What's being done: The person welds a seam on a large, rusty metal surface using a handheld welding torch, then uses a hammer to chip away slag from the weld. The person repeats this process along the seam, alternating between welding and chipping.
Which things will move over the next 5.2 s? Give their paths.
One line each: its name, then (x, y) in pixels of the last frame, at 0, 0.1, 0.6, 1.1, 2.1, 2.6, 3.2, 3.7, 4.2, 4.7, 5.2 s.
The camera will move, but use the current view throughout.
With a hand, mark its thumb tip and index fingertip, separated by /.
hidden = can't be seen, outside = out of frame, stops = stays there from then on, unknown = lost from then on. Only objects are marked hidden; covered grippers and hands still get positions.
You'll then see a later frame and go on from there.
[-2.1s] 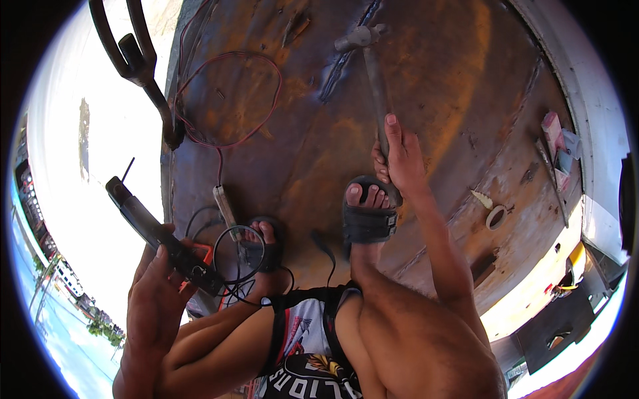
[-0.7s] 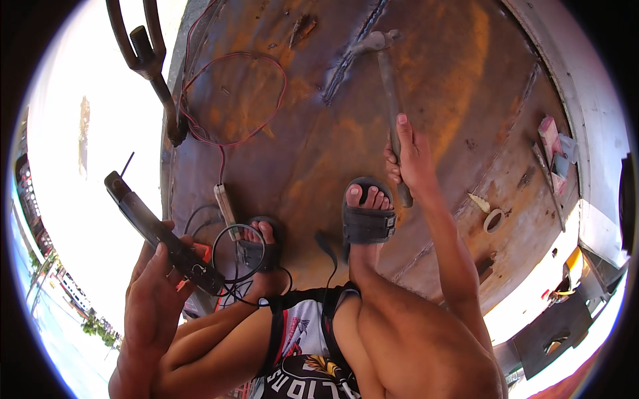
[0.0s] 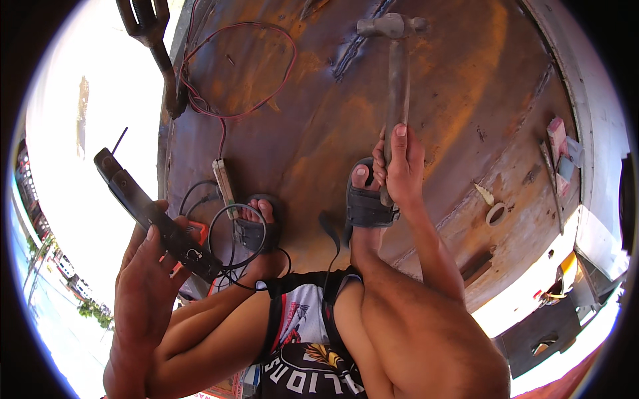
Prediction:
ball-peen hammer: (397, 95) (418, 95) (389, 95) (398, 96) (401, 93) (395, 93) (381, 102) (399, 103) (394, 106) (377, 110) (395, 97)
black welding electrode holder with cable: (155, 219) (155, 218) (154, 221) (154, 218) (159, 218) (161, 218) (157, 221) (154, 219) (165, 229) (163, 226) (158, 224)
right hand: (401, 123)/(384, 143) (407, 122)/(389, 142) (393, 117)/(387, 136) (392, 118)/(384, 138) (414, 102)/(399, 127) (412, 102)/(403, 129) (397, 111)/(389, 134) (395, 123)/(386, 147) (401, 122)/(391, 147) (391, 119)/(384, 145) (395, 120)/(386, 143)

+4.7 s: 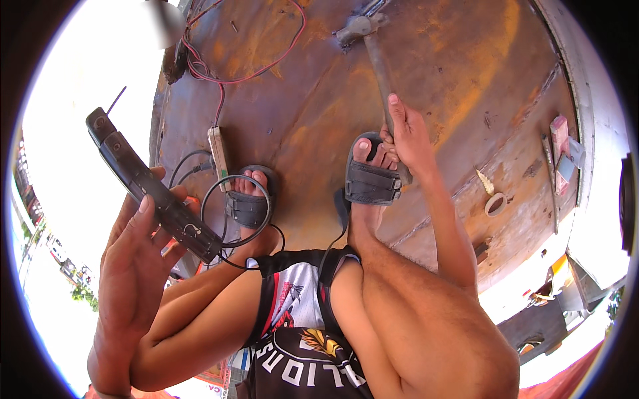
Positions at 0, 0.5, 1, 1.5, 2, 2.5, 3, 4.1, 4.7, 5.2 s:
ball-peen hammer: (384, 84) (404, 72) (389, 74) (394, 77) (417, 61) (395, 76) (387, 73) (400, 76) (382, 92) (394, 87)
left hand: (144, 200)/(165, 180) (138, 197)/(157, 173) (138, 196)/(157, 173) (139, 196)/(159, 171) (140, 200)/(158, 173) (140, 195)/(158, 172) (139, 198)/(156, 173) (135, 196)/(155, 171) (138, 196)/(156, 172) (147, 201)/(167, 176)
right hand: (399, 94)/(390, 120) (403, 95)/(392, 118) (406, 90)/(397, 114) (409, 87)/(402, 114) (419, 83)/(405, 108) (415, 87)/(404, 115) (409, 87)/(396, 118) (405, 98)/(392, 122) (402, 101)/(392, 133) (411, 98)/(397, 131)

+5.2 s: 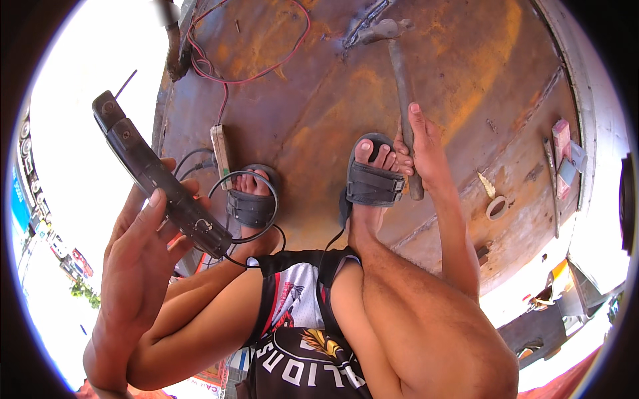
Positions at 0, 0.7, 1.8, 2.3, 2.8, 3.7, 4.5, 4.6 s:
ball-peen hammer: (404, 90) (382, 99) (425, 52) (322, 166) (327, 161) (408, 90) (427, 64) (445, 53)
black welding electrode holder with cable: (157, 180) (146, 189) (167, 199) (171, 205) (166, 202) (164, 185) (172, 171) (169, 173)
left hand: (154, 189)/(175, 167) (142, 200)/(160, 174) (164, 208)/(183, 184) (168, 213)/(186, 190) (158, 216)/(178, 189) (159, 198)/(178, 173) (167, 184)/(185, 165) (165, 185)/(183, 165)
right hand: (421, 102)/(406, 133) (406, 112)/(413, 137) (425, 81)/(437, 88) (351, 181)/(367, 163) (356, 176)/(369, 152) (426, 120)/(441, 106) (436, 91)/(435, 99) (448, 72)/(434, 87)

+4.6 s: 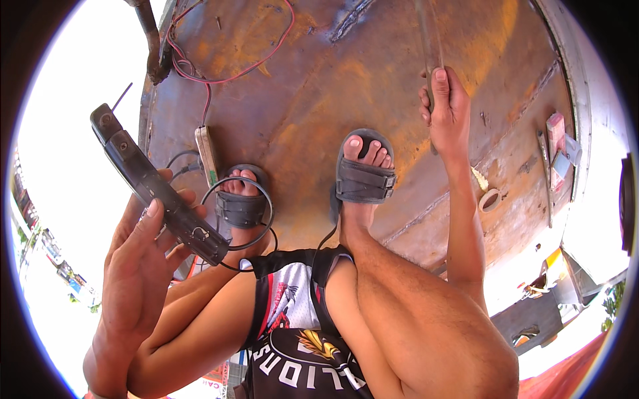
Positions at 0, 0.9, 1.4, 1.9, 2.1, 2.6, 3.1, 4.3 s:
ball-peen hammer: (431, 48) (440, 72) (451, 79) (451, 79) (438, 74) (439, 80) stops
black welding electrode holder with cable: (155, 189) (149, 184) (156, 173) (162, 160) (182, 144) (275, 59) (390, 43) outside
left hand: (151, 202)/(168, 177) (152, 201)/(167, 174) (155, 195)/(170, 167) (166, 175)/(182, 150) (186, 159)/(200, 144) (290, 88)/(287, 87) (439, 88)/(402, 51) unknown
right hand: (435, 68)/(421, 83) (443, 109)/(456, 106) unknown

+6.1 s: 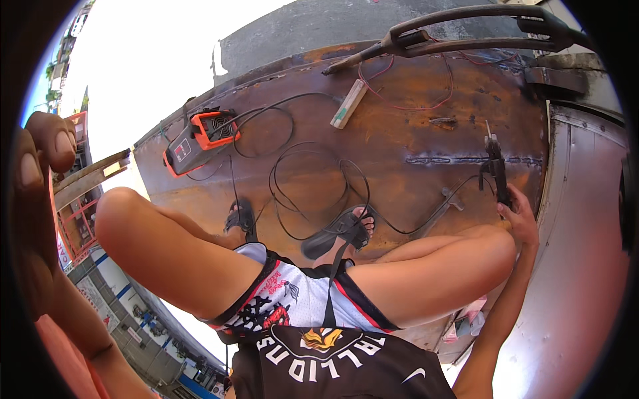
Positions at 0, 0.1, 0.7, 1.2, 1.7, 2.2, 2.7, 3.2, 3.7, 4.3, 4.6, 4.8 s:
black welding electrode holder with cable: (498, 175) (488, 170) (366, 161) (316, 92) (373, 86) (343, 96) (317, 96) (290, 100) (288, 95) hidden hidden hidden
left hand: (49, 304)/(43, 239) (71, 358)/(66, 330) (119, 276)/(115, 265) unknown
right hand: (496, 205)/(497, 191) (488, 208)/(489, 191) (385, 184)/(386, 169) (327, 123)/(333, 115) (374, 124)/(392, 92) (333, 134)/(370, 95) (311, 130)/(340, 94) (284, 135)/(316, 105) (283, 128)/(313, 94) (244, 128)/(253, 89) (234, 117)/(253, 86) (254, 79)/(271, 56)

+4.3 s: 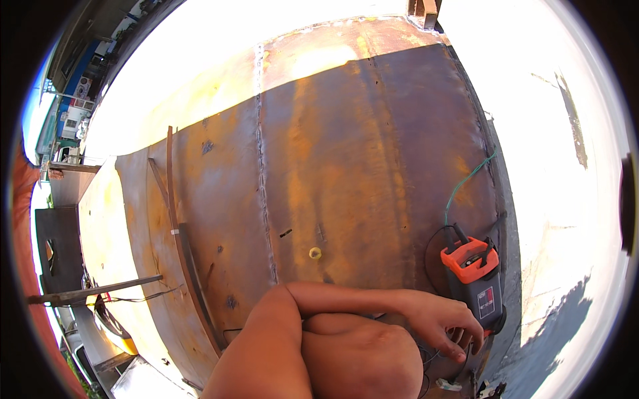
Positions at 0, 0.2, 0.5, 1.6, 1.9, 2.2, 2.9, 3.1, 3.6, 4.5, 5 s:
black welding electrode holder with cable: hidden hidden hidden (536, 324) (540, 333) (491, 316) (449, 322) (422, 301) (400, 334) (345, 356) (341, 351)
left hand: (461, 361)/(474, 350) (460, 363)/(473, 352) (457, 368)/(472, 358) (447, 359)/(446, 343) (371, 356)/(370, 333) (218, 382)/(220, 361) (187, 236)/(198, 233) (196, 194)/(207, 194) (215, 153)/(225, 154) (150, 319)/(153, 315) (159, 325)/(167, 328)
right hand: outside outside outside (520, 349)/(518, 337) (520, 358)/(518, 344) (479, 346)/(477, 336) (429, 344)/(449, 327) (400, 330)/(432, 315) (369, 356)/(405, 350) (336, 376)/(355, 366) (336, 373)/(351, 362)

